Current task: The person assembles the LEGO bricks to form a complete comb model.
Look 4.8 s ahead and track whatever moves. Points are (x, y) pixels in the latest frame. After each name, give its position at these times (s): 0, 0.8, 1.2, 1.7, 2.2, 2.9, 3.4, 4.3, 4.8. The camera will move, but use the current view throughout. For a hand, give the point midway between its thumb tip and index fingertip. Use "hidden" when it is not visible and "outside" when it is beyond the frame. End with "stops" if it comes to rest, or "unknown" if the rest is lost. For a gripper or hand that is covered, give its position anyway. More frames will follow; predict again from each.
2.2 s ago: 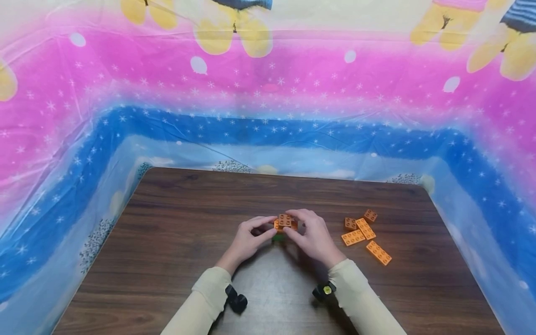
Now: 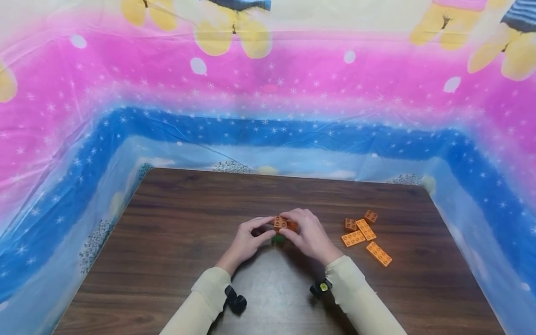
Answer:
right hand: (273, 221) (274, 220) (274, 219) (275, 219) (275, 219) (294, 222) (323, 228) (360, 242) (366, 249)

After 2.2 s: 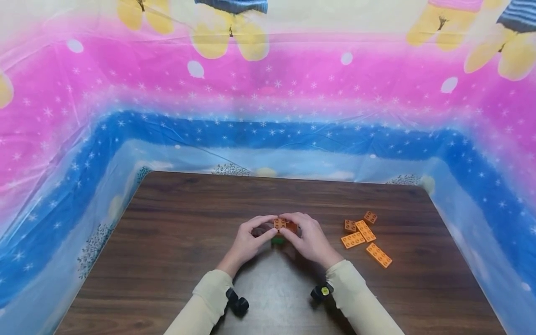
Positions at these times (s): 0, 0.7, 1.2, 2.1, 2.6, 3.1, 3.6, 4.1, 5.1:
right hand: (274, 221) (293, 224) (322, 230) (360, 244) (366, 250) (367, 253) (367, 254) (368, 252) (362, 245)

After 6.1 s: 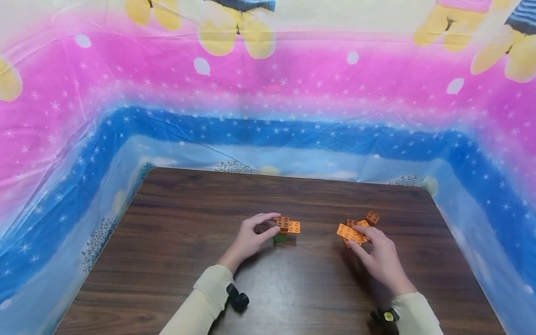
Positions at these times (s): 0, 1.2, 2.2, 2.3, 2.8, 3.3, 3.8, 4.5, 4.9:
flat orange 2x4 LEGO plate: (350, 234) (321, 223) (303, 218) (302, 218) (296, 220) (291, 221) stops
right hand: (342, 231) (313, 221) (296, 216) (295, 216) (289, 219) (285, 218) stops

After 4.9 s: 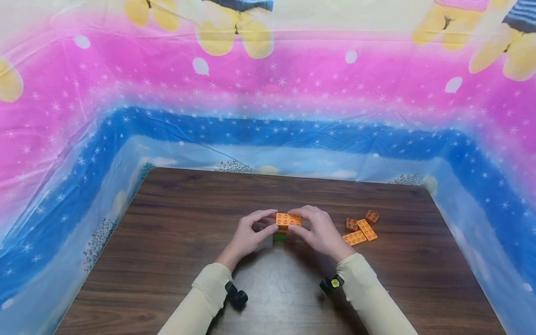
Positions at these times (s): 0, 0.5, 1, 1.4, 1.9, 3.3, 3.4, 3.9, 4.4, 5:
right hand: (282, 218) (282, 217) (281, 217) (281, 217) (281, 218) (287, 216) (291, 216) (310, 214) (326, 215) (337, 215)

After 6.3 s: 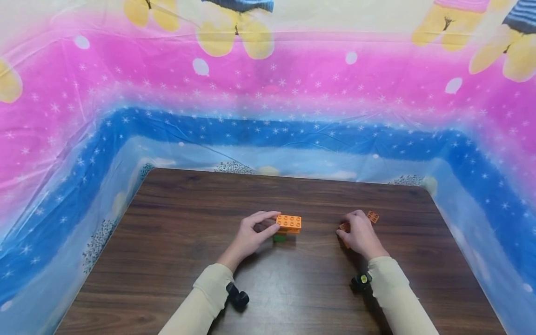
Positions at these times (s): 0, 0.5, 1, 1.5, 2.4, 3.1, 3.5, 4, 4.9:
brown square LEGO brick: (344, 226) (343, 226) (340, 226) (339, 223) (328, 220) (319, 216) (312, 214) (304, 213) (289, 214)
right hand: (331, 223) (331, 224) (328, 222) (328, 221) (315, 217) (306, 214) (302, 214) (295, 211) (282, 213)

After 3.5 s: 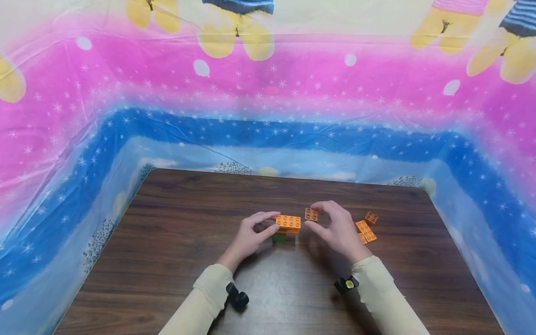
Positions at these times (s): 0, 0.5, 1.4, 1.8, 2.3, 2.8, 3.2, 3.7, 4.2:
brown square LEGO brick: (312, 214) (303, 212) (288, 214) (285, 215) stops
right hand: (301, 214) (295, 211) (281, 213) (278, 214) stops

